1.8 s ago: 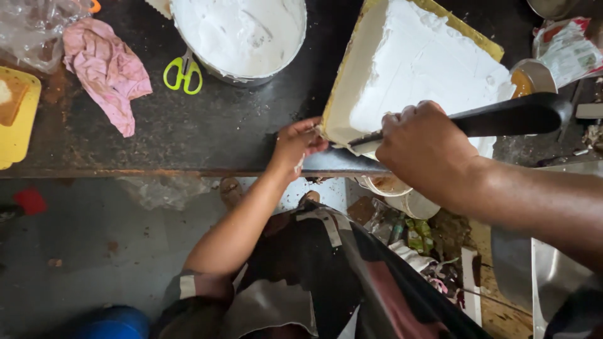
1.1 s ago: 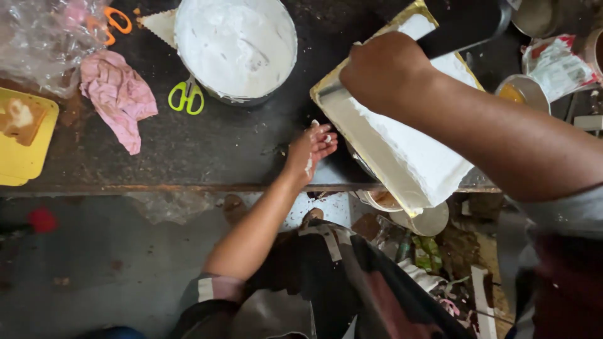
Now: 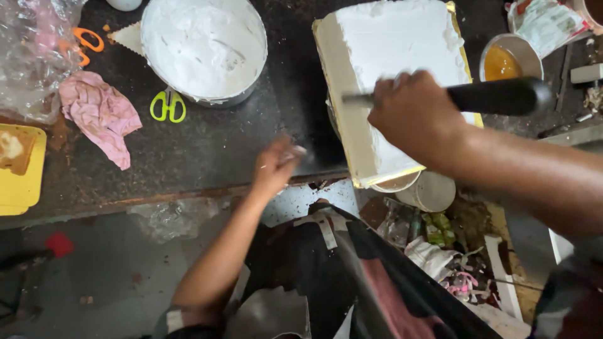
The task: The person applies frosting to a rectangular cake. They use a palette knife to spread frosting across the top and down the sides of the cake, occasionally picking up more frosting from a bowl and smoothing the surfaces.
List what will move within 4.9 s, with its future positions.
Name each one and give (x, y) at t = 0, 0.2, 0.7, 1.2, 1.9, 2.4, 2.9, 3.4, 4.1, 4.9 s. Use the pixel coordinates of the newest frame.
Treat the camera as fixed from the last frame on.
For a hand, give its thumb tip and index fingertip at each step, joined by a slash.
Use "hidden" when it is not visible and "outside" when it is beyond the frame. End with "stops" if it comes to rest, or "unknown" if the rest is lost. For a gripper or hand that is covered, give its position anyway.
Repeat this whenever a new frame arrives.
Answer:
white frosted rectangular cake on gold board: (398, 87) (400, 83) (408, 101) stops
black-handled palette knife: (443, 97) (469, 140) (316, 154) (394, 259) outside (485, 303) (481, 222) (281, 131) (241, 155) (105, 133)
white triangular serrated scraper: (129, 38) (129, 38) (129, 38) (129, 38) (129, 38) (129, 38) (129, 38) (129, 38) (129, 38) (169, 51)
left hand: (300, 155)/(298, 139) (334, 156)/(349, 161) (266, 226)/(259, 206) (347, 278)/(345, 287) outside (429, 302)/(418, 309) (407, 238)/(393, 232) (243, 189)/(230, 187) (195, 233)/(177, 240) (131, 189)/(112, 173)
right hand: (398, 122)/(399, 119) (405, 145)/(395, 142) (330, 176)/(327, 167) (390, 262)/(385, 255) outside outside (467, 241)/(474, 230) (282, 220)/(281, 157) (258, 167)/(261, 159) (161, 61)/(184, 55)

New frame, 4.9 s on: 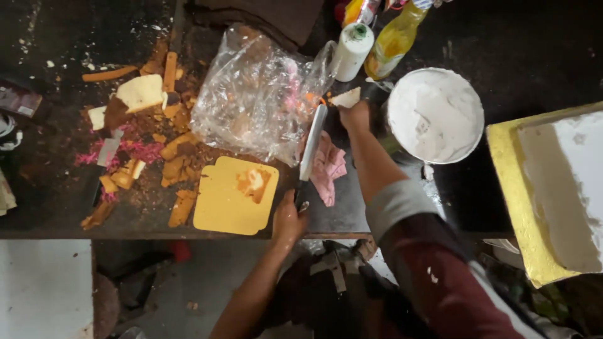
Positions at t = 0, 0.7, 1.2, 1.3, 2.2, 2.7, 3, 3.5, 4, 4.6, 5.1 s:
black-handled palette knife: (309, 158) (298, 147) (293, 141) (294, 139) (285, 154) stops
white triangular serrated scraper: (347, 98) (315, 176) (326, 176) (324, 169) (308, 191) (309, 193) (310, 194) (303, 203) (316, 205) (331, 208) (330, 226)
pink cloth: (327, 168) (327, 168) (325, 161) (322, 159) (328, 201) (337, 196) (343, 201) (341, 192) (323, 192) (392, 180) (369, 177)
left hand: (305, 205)/(294, 188) (307, 190)/(304, 168) (309, 178)/(310, 162) (311, 177)/(306, 163) (306, 226)/(304, 212) (313, 237)/(304, 214) (313, 235)/(303, 214) (329, 245)/(319, 228) (340, 253)/(323, 230) (344, 256)/(332, 220) (321, 234)/(316, 213)
right hand: (338, 105)/(355, 103) (349, 153)/(351, 139) (339, 173)/(341, 152) (336, 163)/(337, 149) (314, 230)/(306, 214) (317, 218)/(316, 200) (326, 228)/(321, 212) (330, 202)/(331, 189) (307, 217)/(296, 201) (372, 182)/(375, 170) (331, 228)/(328, 210)

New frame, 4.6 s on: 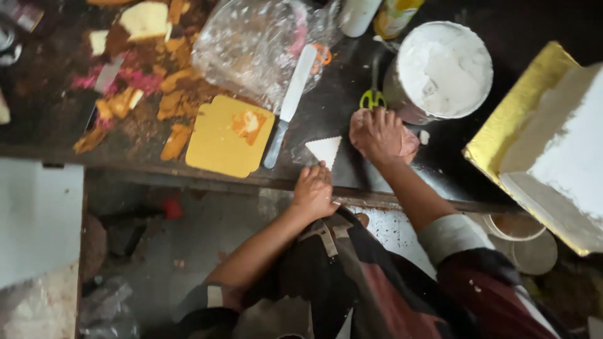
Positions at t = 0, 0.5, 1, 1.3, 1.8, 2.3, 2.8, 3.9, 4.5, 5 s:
white frosted rectangular cake on gold board: (551, 151) (551, 151) (551, 151) (551, 151) (551, 151) (551, 151) (551, 151) (551, 151) (538, 155) (547, 155)
metal pot of white frosting: (441, 72) (441, 72) (441, 72) (445, 63) outside outside outside outside outside outside
white triangular serrated scraper: (325, 151) (317, 169) (549, 312) outside outside outside outside outside outside outside
pink cloth: (383, 137) (601, 198) stops
left hand: (336, 204)/(325, 168) (314, 175)/(310, 154) (435, 125)/(429, 117) (423, 92)/(417, 87) (565, 149)/(553, 138) outside outside/(602, 225) (592, 231)/(567, 210) (525, 244)/(518, 232) (532, 243)/(525, 233)
right hand: (365, 133)/(368, 122) (324, 176)/(321, 159) (540, 320)/(543, 307) outside outside outside outside outside outside outside

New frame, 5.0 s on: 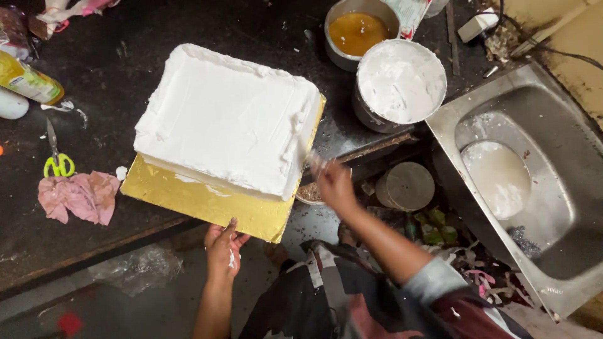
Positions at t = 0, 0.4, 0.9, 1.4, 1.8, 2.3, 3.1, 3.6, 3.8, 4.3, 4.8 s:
white frosted rectangular cake on gold board: (226, 134) (222, 138) (231, 141) (230, 140) (228, 135) (243, 130) (242, 126) (240, 132) (243, 134) (230, 134) (242, 127)
white triangular serrated scraper: (309, 155) (380, 133) (347, 101) (308, 189) (381, 128) (335, 114) (298, 192) (348, 123) (324, 77) (283, 218) (382, 160)
left hand: (233, 221)/(231, 214) (238, 223)/(236, 218) (247, 226)/(246, 222) (245, 226)/(243, 220) (222, 229)/(235, 220) (218, 220)/(219, 211) (257, 218)/(260, 208) (256, 212)/(251, 200) (258, 213)/(251, 202) (261, 213)/(255, 202) (222, 223)/(231, 213)
right hand: (317, 168)/(316, 168) (384, 156)/(381, 143) (356, 122)/(353, 123) (325, 197)/(322, 199) (390, 153)/(388, 134) (345, 132)/(341, 135) (323, 196)/(319, 193) (364, 146)/(362, 138) (334, 93)/(330, 90) (310, 218)/(309, 219) (394, 177)/(389, 158)

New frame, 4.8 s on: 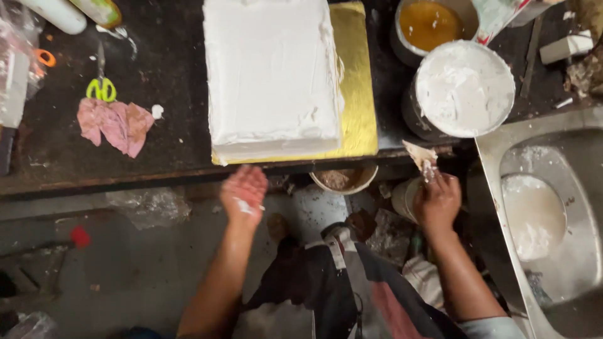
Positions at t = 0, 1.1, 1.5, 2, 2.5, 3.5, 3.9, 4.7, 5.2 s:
white frosted rectangular cake on gold board: (281, 80) (264, 76) (254, 75) (249, 91) (252, 95) (254, 94) (259, 104) (270, 108) (261, 103)
white triangular serrated scraper: (419, 154) (330, 171) (413, 150) (354, 94) (311, 131) (395, 162) (363, 128) (323, 189) (437, 136)
left hand: (237, 173)/(248, 166) (285, 168)/(293, 164) (297, 166)/(301, 156) (210, 180)/(222, 174) (240, 186)/(253, 181) (198, 185)/(219, 177) (200, 192)/(207, 180) (257, 209)/(265, 206) (253, 210)/(258, 208)
right hand: (426, 176)/(428, 154) (357, 184)/(351, 179) (421, 173)/(423, 157) (361, 116)/(363, 104) (320, 155)/(315, 154) (403, 181)/(405, 167) (374, 149)/(370, 146) (330, 205)/(327, 200) (445, 164)/(443, 144)

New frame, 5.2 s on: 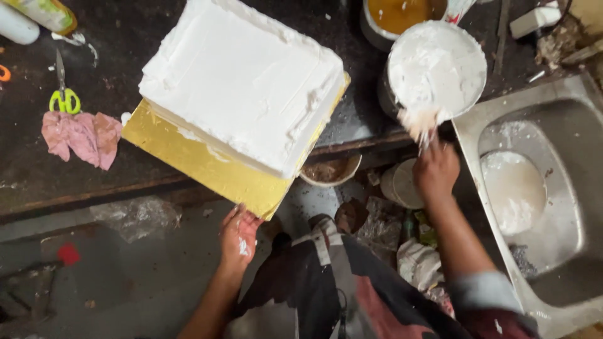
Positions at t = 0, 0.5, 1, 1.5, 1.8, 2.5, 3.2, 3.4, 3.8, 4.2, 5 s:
white frosted rectangular cake on gold board: (240, 99) (240, 104) (248, 101) (244, 98) (243, 93) (263, 91) (259, 94) (255, 98) (250, 86) (322, 77) (322, 77)
white triangular serrated scraper: (418, 122) (357, 93) (337, 117) (310, 194) (410, 110) (382, 96) (270, 180) (344, 134) (391, 134) (249, 196) (152, 105)
pink cloth: (82, 137) (82, 137) (82, 137) (82, 137) (82, 137) (82, 137) (82, 137) (82, 137) (82, 137) (110, 148) (80, 143)
left hand: (240, 208)/(245, 206) (214, 204)/(216, 200) (239, 205)/(242, 203) (276, 203)/(283, 205) (233, 194)/(251, 188) (208, 182)/(210, 170) (245, 187)/(246, 179) (246, 190)/(249, 182) (227, 199)/(232, 190) (127, 178)/(82, 176) (8, 144)/(17, 135)
right hand: (427, 150)/(424, 130) (370, 113)/(369, 103) (337, 139)/(336, 136) (337, 207)/(331, 202) (421, 140)/(423, 133) (391, 113)/(396, 111) (286, 185)/(288, 186) (356, 158)/(349, 146) (382, 165)/(379, 153) (216, 221)/(214, 204) (12, 138)/(24, 139)

